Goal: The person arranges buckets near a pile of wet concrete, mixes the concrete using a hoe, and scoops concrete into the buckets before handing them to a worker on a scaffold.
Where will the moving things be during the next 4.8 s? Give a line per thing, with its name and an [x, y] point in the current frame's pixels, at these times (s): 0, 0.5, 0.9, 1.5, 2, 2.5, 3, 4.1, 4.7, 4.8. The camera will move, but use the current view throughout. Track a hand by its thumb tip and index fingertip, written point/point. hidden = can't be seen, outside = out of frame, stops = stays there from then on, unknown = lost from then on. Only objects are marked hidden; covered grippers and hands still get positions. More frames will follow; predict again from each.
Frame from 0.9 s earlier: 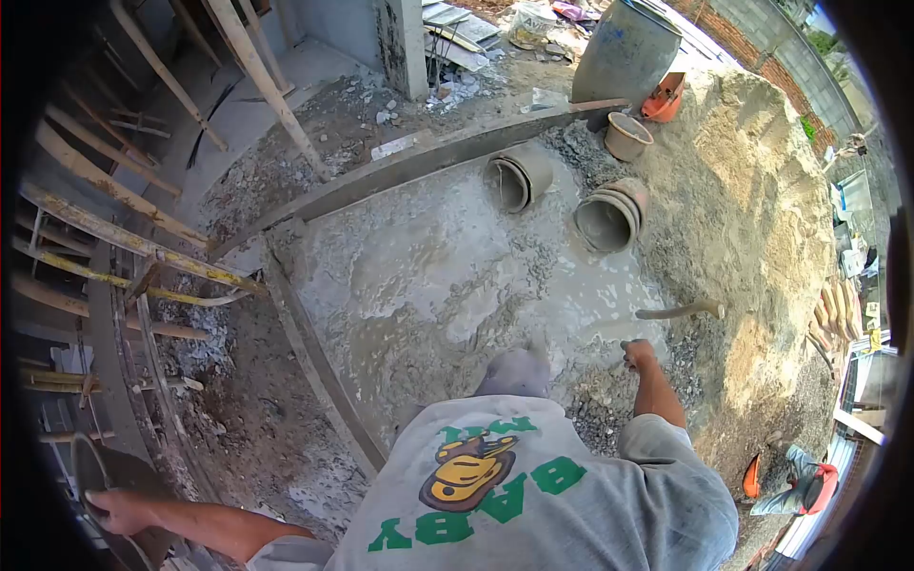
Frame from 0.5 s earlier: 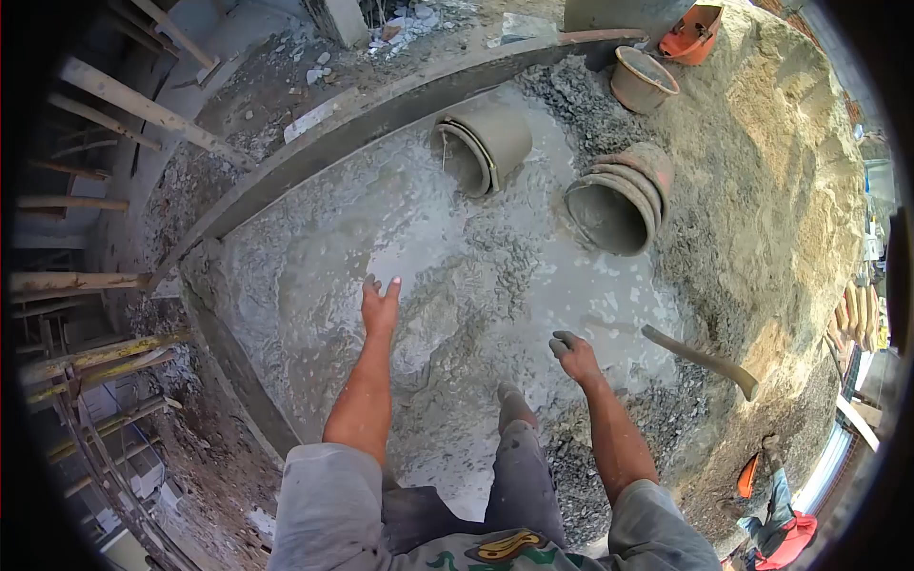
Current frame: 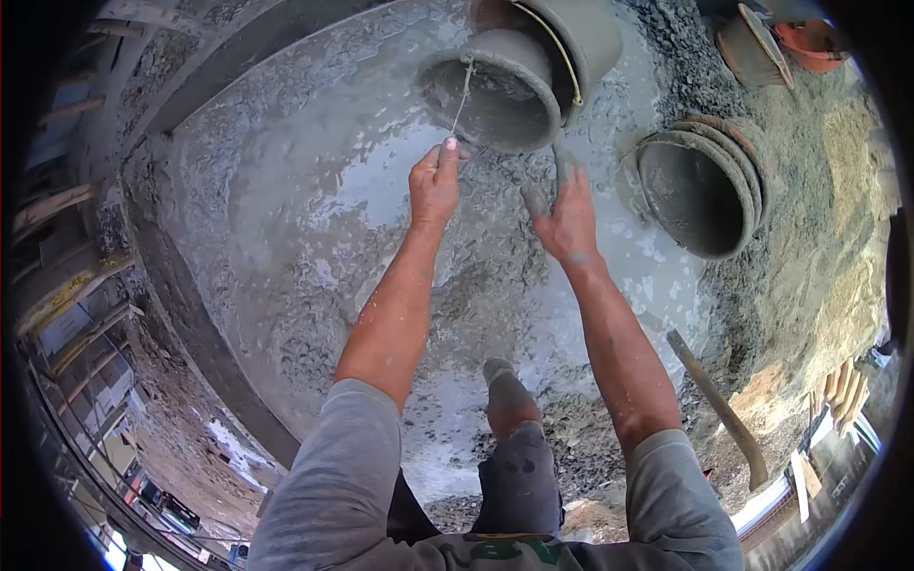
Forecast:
gray bucket with wire handle: [494, 94] [389, 157] [334, 246] [300, 370] [299, 355] [162, 517] hidden hidden hidden hidden
cement-coated bucket with yellow handle: [561, 40] [561, 40] [561, 40] [561, 40] [561, 40] [561, 40] [561, 40] [549, 48] [532, 55] [494, 44]
left hand: [451, 142]/[462, 158] [337, 236]/[353, 257] [307, 335]/[321, 354] [275, 409]/[287, 417] [267, 398]/[281, 408] unknown
right hand: [536, 196]/[563, 157] [399, 203]/[418, 176] [352, 297]/[354, 266] [338, 355]/[343, 345] [339, 361]/[348, 351] [162, 531]/[162, 506] outside/[152, 558] [545, 99]/[579, 81] [511, 103]/[569, 84] [468, 98]/[521, 68]

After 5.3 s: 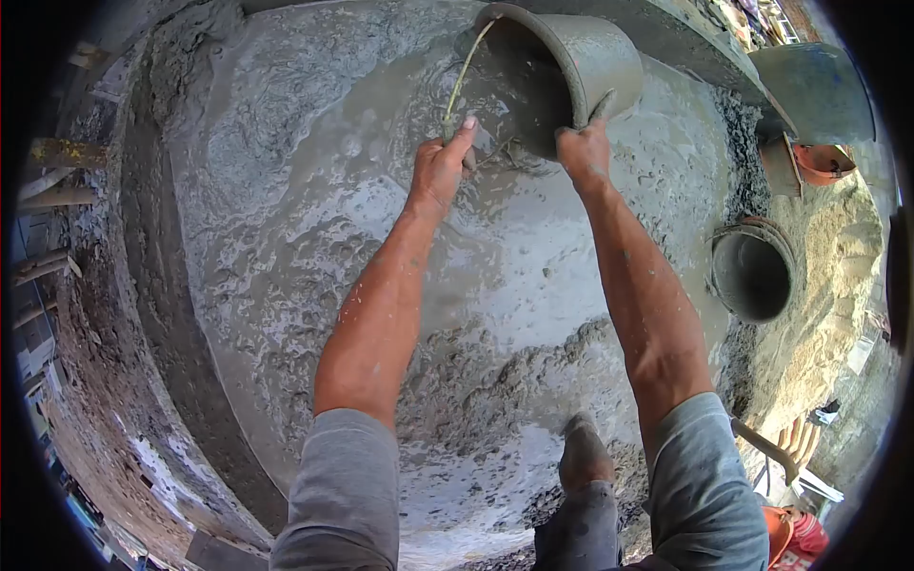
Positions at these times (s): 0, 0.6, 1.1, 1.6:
cement-coated bucket with yellow handle: [557, 83] [361, 180] [319, 420] [390, 455]
left hand: [477, 119]/[472, 160] [380, 349]/[398, 359] [383, 520]/[403, 537] [447, 542]/[456, 554]
right hand: [565, 135]/[604, 110] [453, 219]/[450, 191] [381, 437]/[362, 392] [478, 422]/[483, 405]

